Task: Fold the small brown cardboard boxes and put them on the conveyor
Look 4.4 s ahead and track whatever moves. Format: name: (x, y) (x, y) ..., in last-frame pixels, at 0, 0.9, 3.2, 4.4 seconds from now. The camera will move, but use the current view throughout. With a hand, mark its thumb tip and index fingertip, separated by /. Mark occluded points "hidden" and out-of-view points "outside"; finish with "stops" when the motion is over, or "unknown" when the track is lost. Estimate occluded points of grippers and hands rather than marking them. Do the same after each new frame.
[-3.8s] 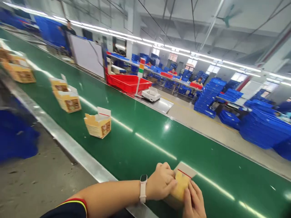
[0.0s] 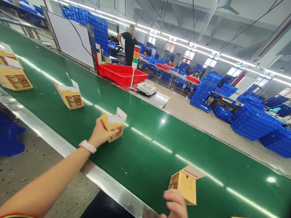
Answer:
small brown cardboard box: (114, 127) (165, 185) outside outside
small brown cardboard box: (70, 97) (70, 97) (134, 134) (176, 175)
left hand: (118, 130)/(107, 120) (155, 185)/(159, 185) (131, 135)/(123, 117) (163, 165)/(157, 158)
right hand: (168, 213)/(165, 205) (155, 189)/(151, 182) (161, 202)/(163, 191) (167, 166)/(169, 164)

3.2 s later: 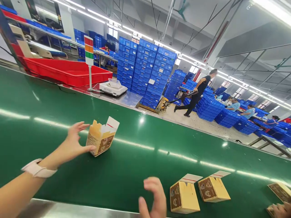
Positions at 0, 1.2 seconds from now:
small brown cardboard box: (101, 140) (147, 165)
left hand: (98, 142)/(84, 123) (142, 161)/(135, 157)
right hand: (143, 195)/(143, 185) (146, 160)/(148, 158)

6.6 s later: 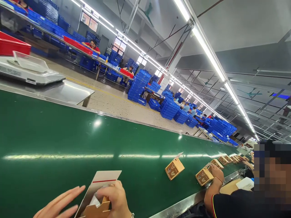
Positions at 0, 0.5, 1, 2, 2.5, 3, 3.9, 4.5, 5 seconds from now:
small brown cardboard box: (96, 206) (114, 202) (127, 192) (144, 196) (154, 189) stops
small brown cardboard box: hidden hidden hidden hidden hidden outside (26, 186) (52, 183) (69, 181)
right hand: outside/(90, 196) outside/(101, 197) outside/(110, 198) (147, 188)/(146, 178) (169, 177)/(169, 176) outside (28, 194)/(11, 184) (48, 185)/(41, 178) (79, 172)/(72, 175)

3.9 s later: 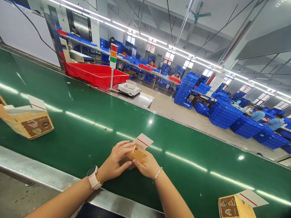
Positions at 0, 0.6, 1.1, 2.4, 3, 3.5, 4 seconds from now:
small brown cardboard box: (137, 155) (142, 158) (150, 161) (169, 173) (184, 184) stops
small brown cardboard box: (30, 122) (30, 122) (30, 122) (30, 122) (108, 154) (141, 167) (142, 167)
left hand: (130, 159)/(134, 150) (136, 154)/(141, 155) (146, 157)/(144, 162) (143, 161)/(142, 155) (118, 150)/(104, 142) (132, 167)/(138, 156) (138, 159)/(135, 154)
right hand: (131, 160)/(126, 151) (137, 159)/(134, 153) (150, 158)/(145, 158) (169, 167)/(166, 160) (134, 182)/(135, 167) (130, 169)/(127, 161) (142, 164)/(150, 157)

